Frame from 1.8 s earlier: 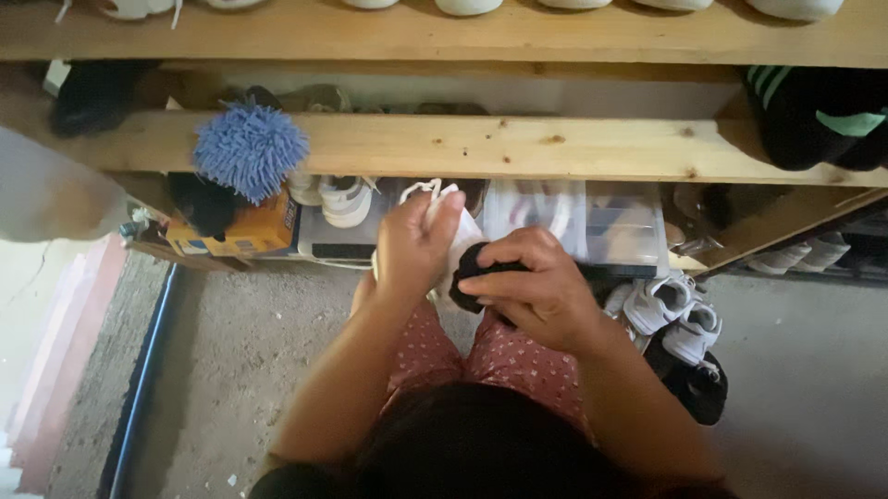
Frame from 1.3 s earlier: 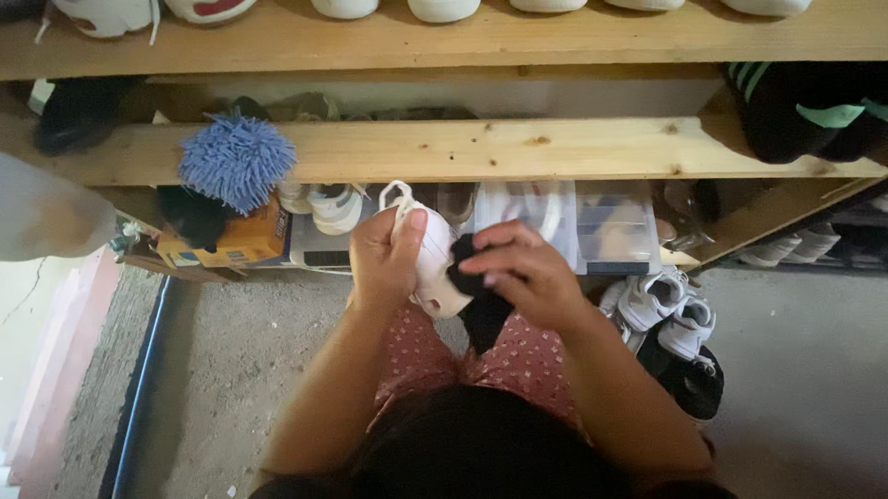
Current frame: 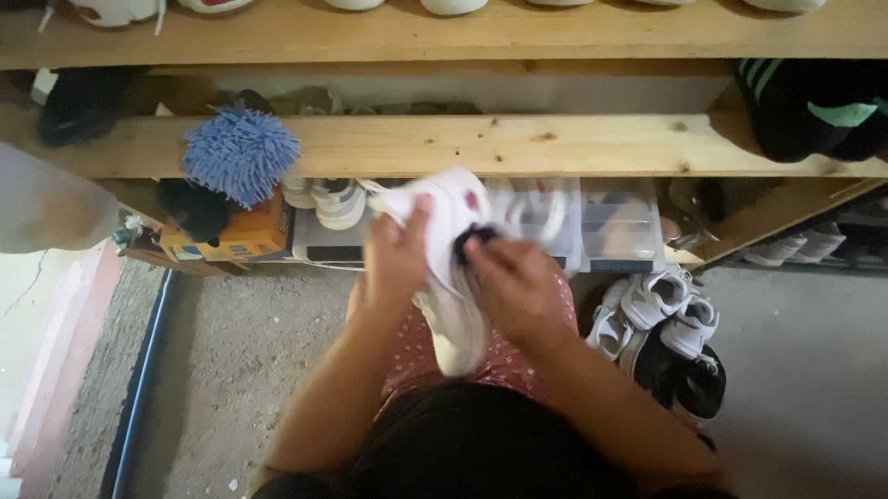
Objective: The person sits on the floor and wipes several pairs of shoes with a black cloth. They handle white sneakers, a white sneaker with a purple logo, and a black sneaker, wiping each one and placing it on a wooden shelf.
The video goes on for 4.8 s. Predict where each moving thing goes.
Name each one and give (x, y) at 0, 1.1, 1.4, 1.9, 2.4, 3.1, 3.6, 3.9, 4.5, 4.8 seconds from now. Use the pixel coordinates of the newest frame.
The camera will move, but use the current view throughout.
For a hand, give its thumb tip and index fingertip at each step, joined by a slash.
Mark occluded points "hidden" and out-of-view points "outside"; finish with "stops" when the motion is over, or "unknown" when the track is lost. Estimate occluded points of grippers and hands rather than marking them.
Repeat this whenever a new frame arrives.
white sneaker with purple logo: (447, 263) (434, 254) (444, 263) (446, 243) (541, 248) outside outside outside outside outside
black cloth: (475, 244) (514, 270) (476, 162) (471, 194) (610, 328) (715, 272) (792, 231) (759, 245) (688, 224) (618, 245)
left hand: (425, 201)/(434, 220) (403, 187)/(411, 206) (429, 196)/(431, 236) (422, 184)/(429, 215) (570, 316)/(581, 284) outside outside unknown
right hand: (477, 272)/(474, 280) (518, 255)/(501, 241) (473, 194)/(466, 158) (478, 231)/(467, 205) (589, 345)/(618, 259) outside (816, 185)/(851, 158) (781, 211)/(796, 192) (749, 220)/(779, 191) (687, 236)/(706, 207)

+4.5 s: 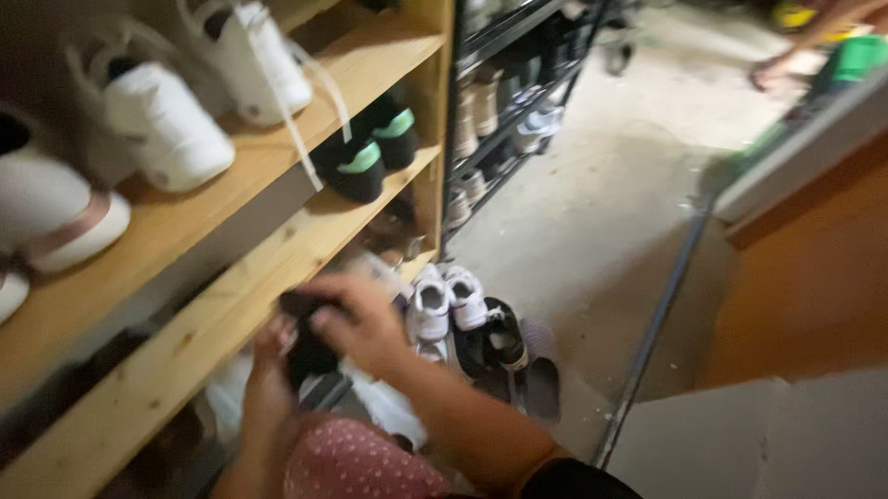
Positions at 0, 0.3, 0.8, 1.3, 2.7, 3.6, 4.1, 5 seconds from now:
black cloth: (308, 340) (271, 408) outside (223, 488) (441, 362) (444, 394) (446, 417) outside
plain white perforated sneaker: (386, 406) (386, 406) (386, 406) (386, 406) (386, 406) (394, 381) (390, 391) outside
left hand: (266, 329)/(285, 318) (237, 379)/(249, 366) (103, 434)/(89, 438) outside (289, 379)/(290, 375) (323, 374)/(328, 372) (346, 393)/(335, 380) outside
right hand: (321, 320)/(311, 292) (279, 382)/(257, 364) (208, 496)/(195, 443) (264, 399)/(263, 403) (432, 349)/(436, 326) (418, 436)/(413, 424) (435, 406)/(427, 371) outside/(193, 483)

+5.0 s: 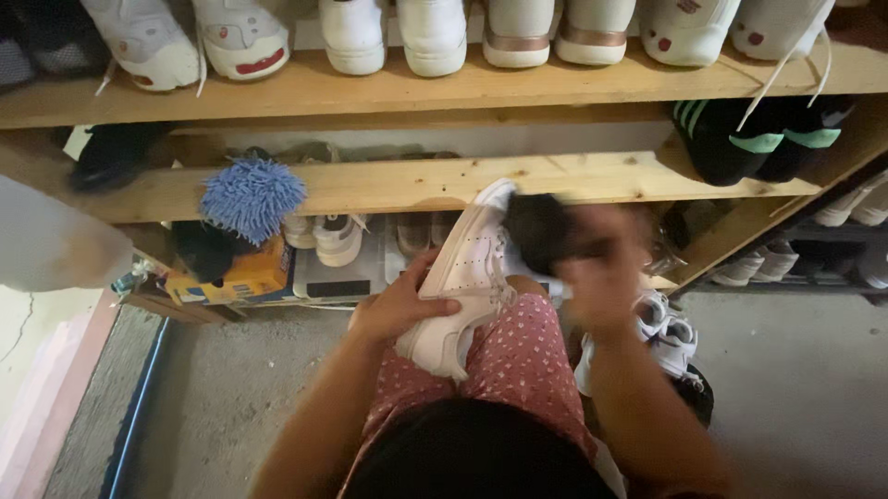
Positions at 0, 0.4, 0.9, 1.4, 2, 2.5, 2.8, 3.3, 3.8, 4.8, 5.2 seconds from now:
black cloth: (538, 230) (494, 188) (464, 212) (443, 254) (490, 225) (452, 159) (449, 207) (447, 239) (422, 292) (496, 275) (519, 277)
plain white perforated sneaker: (462, 280) (461, 272) (459, 276) (459, 267) (439, 253) (451, 281) (422, 275) (418, 285) (387, 240) (430, 213) (436, 231)
left hand: (459, 307)/(444, 252) (457, 309)/(441, 252) (463, 308)/(445, 256) (448, 309)/(428, 262) (393, 260)/(424, 256) (409, 267)/(441, 272) (391, 258)/(433, 253) (398, 276)/(423, 275) (369, 240)/(403, 228) (390, 214)/(397, 200) (411, 235)/(401, 210)
right hand: (565, 269)/(575, 227) (516, 207)/(499, 183) (487, 244)/(471, 235) (471, 274)/(453, 261) (498, 214)/(490, 205) (464, 161)/(457, 141) (462, 247)/(435, 204) (470, 252)/(453, 217) (450, 313)/(422, 261) (481, 285)/(517, 230) (540, 306)/(528, 257)

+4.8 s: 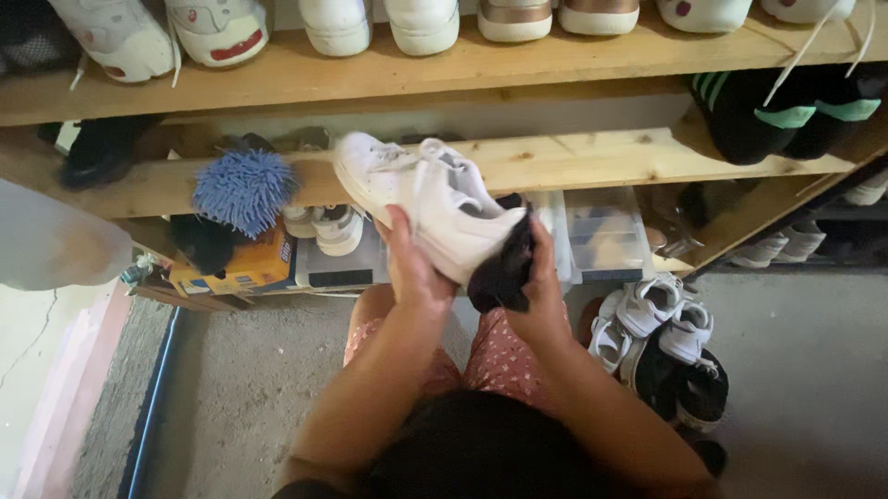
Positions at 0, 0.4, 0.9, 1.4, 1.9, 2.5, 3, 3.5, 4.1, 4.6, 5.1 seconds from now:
black cloth: (502, 266) (527, 268) (503, 167) (516, 169) (532, 171) (436, 238) (511, 247) (567, 266) (547, 198) (543, 135) (508, 160)
plain white perforated sneaker: (430, 205) (438, 225) (493, 277) (490, 276) (478, 265) (397, 227) (426, 250) (534, 239) (442, 192) (434, 184) (432, 191)
left hand: (390, 205)/(399, 189) (413, 226)/(403, 199) (471, 276)/(463, 237) (467, 281)/(465, 243) (436, 255)/(464, 236) (368, 223)/(407, 204) (398, 238)/(436, 236) (435, 318)/(428, 232) (392, 223)/(370, 209) (397, 211)/(369, 195) (395, 216)/(367, 195)
right hand: (488, 277)/(524, 219) (549, 298)/(536, 247) (522, 177)/(513, 159) (517, 178)/(508, 151) (543, 154)/(524, 145) (454, 280)/(432, 240) (535, 243)/(527, 209) (591, 199)/(564, 193) (547, 203)/(552, 183) (541, 155)/(541, 156) (514, 182)/(512, 185)

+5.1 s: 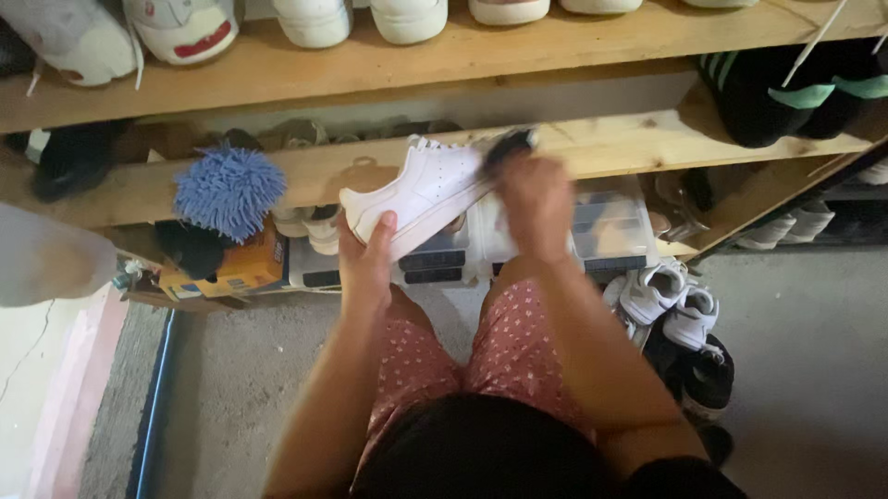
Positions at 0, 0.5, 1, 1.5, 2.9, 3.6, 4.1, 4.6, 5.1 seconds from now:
black cloth: (506, 154) (508, 164) (486, 199) (463, 222) (509, 270) (554, 220) (464, 227) (474, 216) (472, 249)
plain white perforated sneaker: (427, 189) (438, 194) (449, 188) (455, 193) (455, 213) (457, 227) (438, 215) (447, 259) (445, 262)
left hand: (390, 215)/(361, 194) (383, 205)/(370, 193) (397, 211)/(373, 195) (402, 216)/(378, 195) (473, 265)/(441, 209) (459, 216)/(467, 210) (395, 199)/(411, 198) (413, 213)/(425, 207) (416, 218)/(440, 239)
right hand: (513, 177)/(511, 180) (513, 177)/(507, 170) (485, 225)/(472, 204) (470, 246)/(460, 229) (514, 238)/(504, 220) (555, 252)/(548, 229) (463, 271)/(448, 241) (488, 234)/(478, 208) (468, 237)/(463, 218)

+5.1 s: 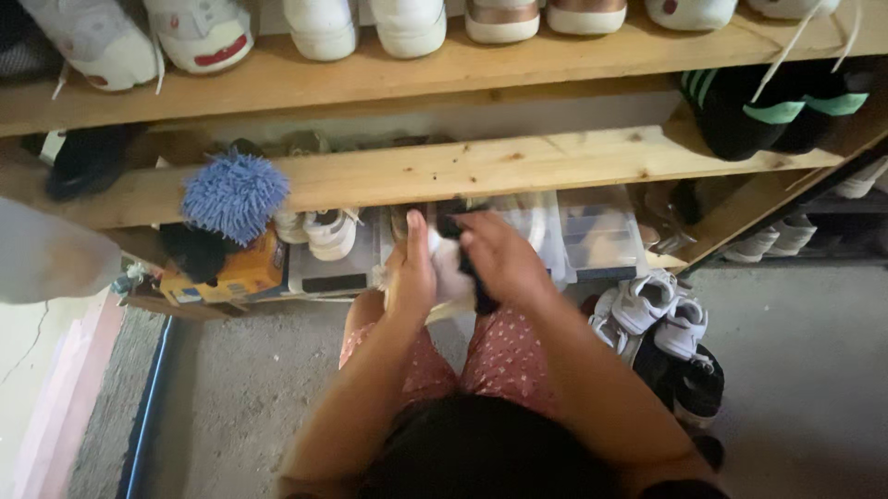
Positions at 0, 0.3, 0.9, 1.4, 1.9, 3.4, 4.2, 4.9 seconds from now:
black cloth: (468, 249) (453, 222) (536, 247) (483, 248) (530, 229) (508, 189) (594, 221) (607, 277)
plain white perforated sneaker: (441, 263) (443, 271) (412, 282) (418, 276) (425, 258) (484, 231) (460, 182) (452, 141)
left hand: (414, 220)/(437, 242) (416, 215)/(430, 235) (402, 264)/(400, 265) (349, 280)/(348, 286) (350, 298)/(350, 304) (447, 295)/(426, 228) (421, 236)/(394, 195) (431, 130)/(446, 146)
right hand: (463, 238)/(459, 220) (463, 260)/(460, 225) (544, 236)/(551, 217) (486, 257)/(485, 243) (537, 231)/(535, 216) (525, 218)/(509, 208) (601, 202)/(613, 176) (620, 248)/(619, 239)

